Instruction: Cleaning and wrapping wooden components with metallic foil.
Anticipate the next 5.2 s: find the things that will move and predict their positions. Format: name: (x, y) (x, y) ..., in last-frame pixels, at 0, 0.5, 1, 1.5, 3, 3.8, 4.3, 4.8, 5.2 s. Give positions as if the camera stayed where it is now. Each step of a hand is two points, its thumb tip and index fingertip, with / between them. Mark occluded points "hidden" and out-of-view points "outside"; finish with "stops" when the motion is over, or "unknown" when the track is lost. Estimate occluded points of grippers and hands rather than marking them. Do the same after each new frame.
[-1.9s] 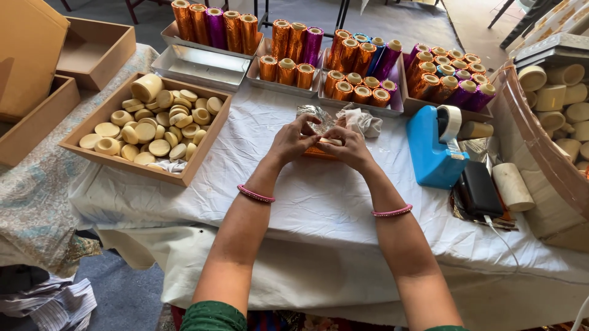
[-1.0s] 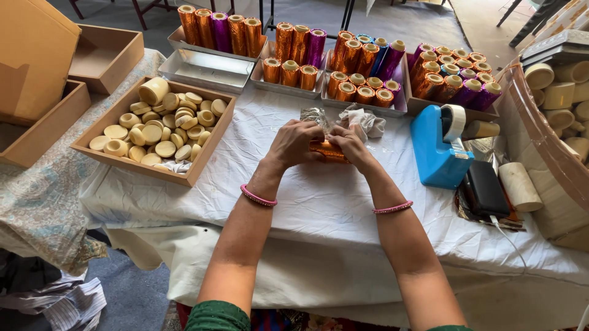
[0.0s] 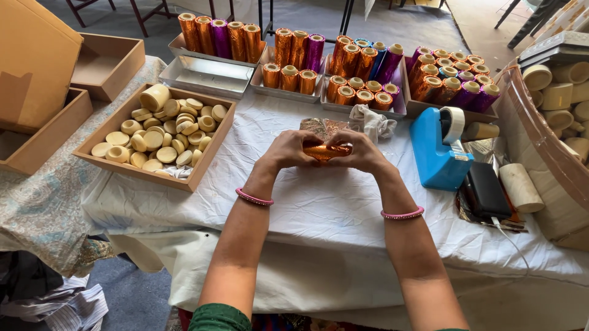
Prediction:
left hand: (316, 162)/(320, 140) (322, 151)/(316, 150) (322, 145)/(309, 131) (320, 149)/(303, 126) (312, 150)/(313, 132) (315, 141)/(315, 140) stops
right hand: (330, 161)/(330, 145) (332, 155)/(327, 147) (331, 153)/(329, 150) (331, 154)/(329, 143) (333, 150)/(335, 124) (333, 142)/(333, 133) (332, 143)/(331, 139) stops

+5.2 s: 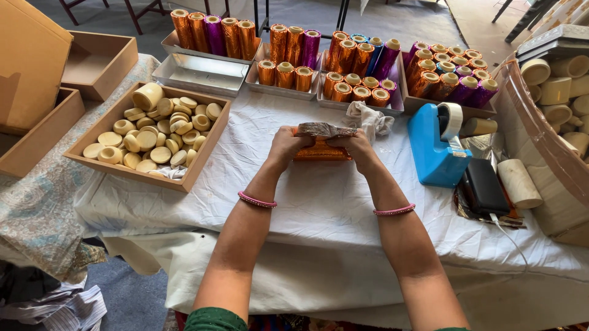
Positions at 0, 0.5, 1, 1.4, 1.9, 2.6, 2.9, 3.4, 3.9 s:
orange foil-wrapped wooden cylinder: (322, 146) (321, 147) (320, 146) (315, 147) (316, 148) (321, 143) (320, 142) (319, 139) (315, 135)
right hand: (329, 141)/(328, 138) (327, 143)/(328, 139) (327, 145)/(326, 138) (325, 151)/(325, 142) (325, 153)/(322, 142) (332, 148)/(332, 140) (327, 156)/(336, 137) (356, 126)/(351, 122) (318, 149)/(331, 128)

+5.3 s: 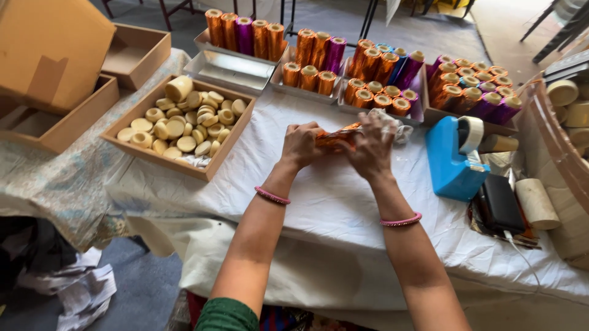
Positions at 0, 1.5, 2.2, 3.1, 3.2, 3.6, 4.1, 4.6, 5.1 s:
orange foil-wrapped wooden cylinder: (335, 138) (330, 150) (331, 148) (332, 146) (339, 147) (348, 141) (354, 141) stops
piece of clear tape: hidden hidden hidden hidden hidden hidden (488, 156) (493, 159) (493, 168)
left hand: (327, 146)/(328, 136) (325, 149)/(330, 138) (328, 143)/(330, 138) (333, 153)/(340, 131) (335, 155)/(340, 138) (336, 150)/(340, 140) stops
right hand: (335, 148)/(353, 137) (340, 158)/(338, 144) (342, 149)/(334, 141) (340, 149)/(338, 142) (347, 148)/(349, 146) (486, 150)/(500, 150) (494, 157)/(495, 158) (497, 162)/(511, 153) (493, 174)/(511, 171)

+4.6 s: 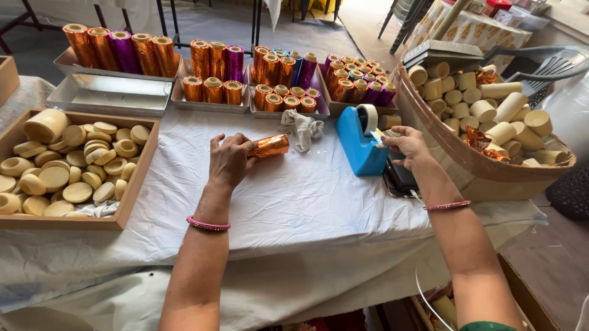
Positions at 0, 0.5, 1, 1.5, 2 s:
orange foil-wrapped wooden cylinder: (265, 147) (265, 146) (266, 147) (258, 148) (244, 150)
piece of clear tape: (378, 137) (380, 144) (384, 151) hidden hidden
left hand: (255, 160)/(256, 146) (255, 159)/(254, 146) (256, 158)/(256, 145) (249, 157)/(249, 143) (242, 161)/(240, 127)
right hand: (382, 139)/(389, 130) (382, 149)/(392, 143) (380, 155)/(392, 153) (275, 154)/(274, 123) (257, 155)/(249, 143)

